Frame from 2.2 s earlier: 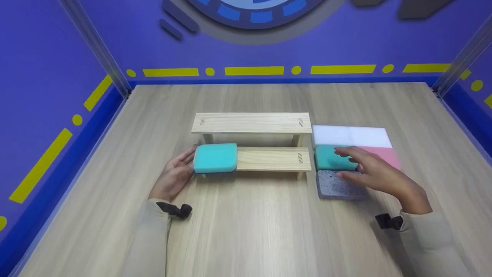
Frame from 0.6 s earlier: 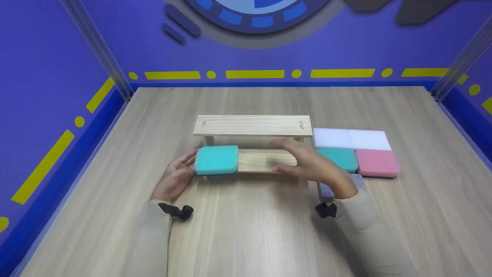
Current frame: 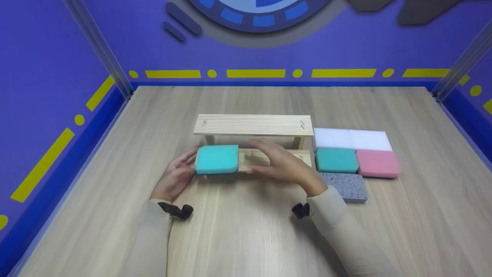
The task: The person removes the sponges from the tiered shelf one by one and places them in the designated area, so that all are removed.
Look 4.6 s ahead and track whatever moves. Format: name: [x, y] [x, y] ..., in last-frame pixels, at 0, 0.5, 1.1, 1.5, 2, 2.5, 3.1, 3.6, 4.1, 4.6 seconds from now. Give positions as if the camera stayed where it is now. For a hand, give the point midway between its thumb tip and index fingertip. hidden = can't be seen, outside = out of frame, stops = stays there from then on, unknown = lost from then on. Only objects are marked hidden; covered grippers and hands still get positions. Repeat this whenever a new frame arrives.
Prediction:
light teal sponge: [218, 158] [218, 158] [217, 159] [220, 158] [226, 160] [232, 162] [241, 165] [247, 165] [257, 163] [267, 162]
right hand: [248, 159] [233, 159] [228, 160] [231, 162] [238, 164] [244, 165] [253, 167] [259, 167] [268, 166] [279, 165]

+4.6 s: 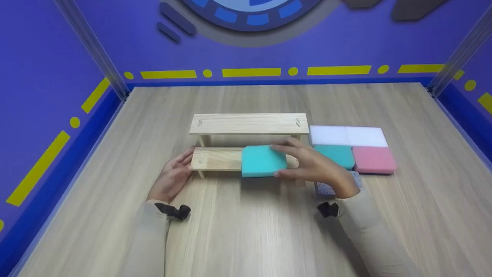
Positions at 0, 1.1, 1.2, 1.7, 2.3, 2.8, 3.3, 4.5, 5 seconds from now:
light teal sponge: [264, 161] [293, 156] [296, 156] [308, 156] [318, 156] [329, 156] [338, 158] [367, 165] [380, 170]
right hand: [275, 163] [306, 160] [309, 160] [321, 159] [331, 159] [341, 160] [352, 163] [379, 169] [392, 173]

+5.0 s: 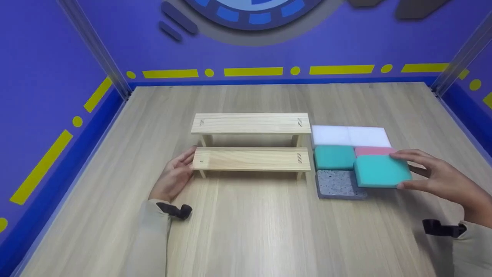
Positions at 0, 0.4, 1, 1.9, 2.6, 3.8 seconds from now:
light teal sponge: [382, 171] [391, 176] [392, 180] [391, 184] stops
right hand: [395, 173] [402, 178] [402, 182] [399, 184] stops

